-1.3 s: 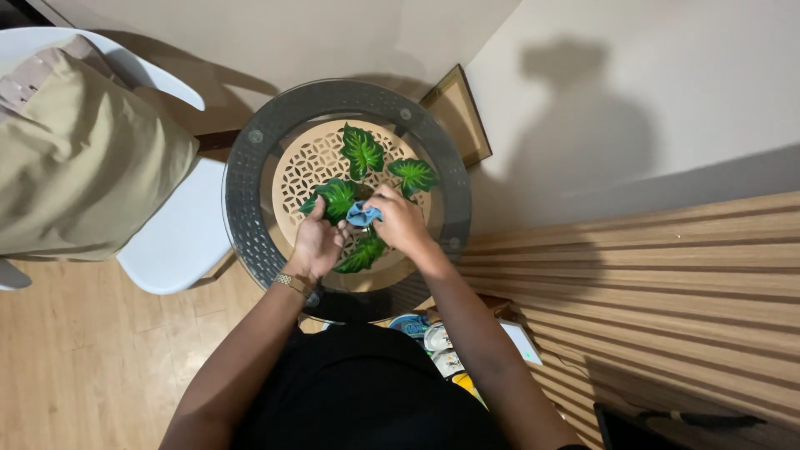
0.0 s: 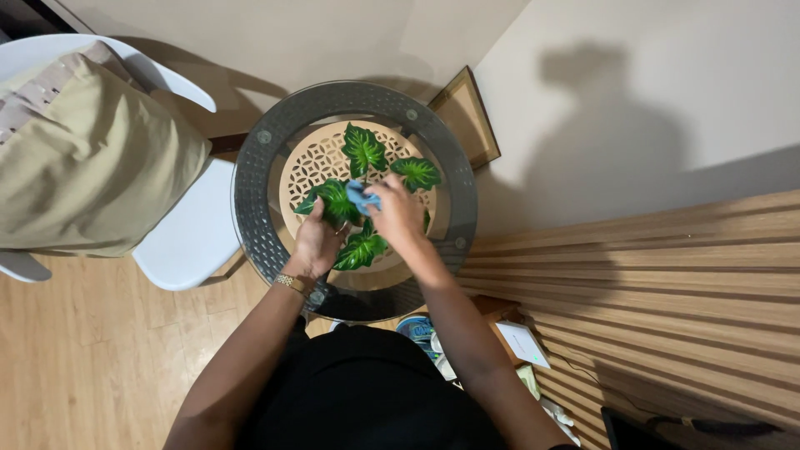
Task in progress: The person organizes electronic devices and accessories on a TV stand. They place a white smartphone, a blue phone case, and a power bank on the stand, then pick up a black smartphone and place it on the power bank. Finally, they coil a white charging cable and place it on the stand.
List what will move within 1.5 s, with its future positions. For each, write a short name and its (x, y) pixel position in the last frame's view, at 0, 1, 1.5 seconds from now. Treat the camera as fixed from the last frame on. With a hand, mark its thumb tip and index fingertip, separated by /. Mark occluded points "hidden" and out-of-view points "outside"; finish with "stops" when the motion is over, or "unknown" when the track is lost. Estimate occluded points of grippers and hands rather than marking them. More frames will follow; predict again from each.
blue cleaning cloth: (361, 196) (461, 262) (437, 266)
left hand: (317, 193)/(337, 196) (451, 260)/(452, 247) (431, 229)/(434, 233)
right hand: (368, 207)/(366, 194) (480, 245)/(474, 238) (473, 268)/(472, 264)

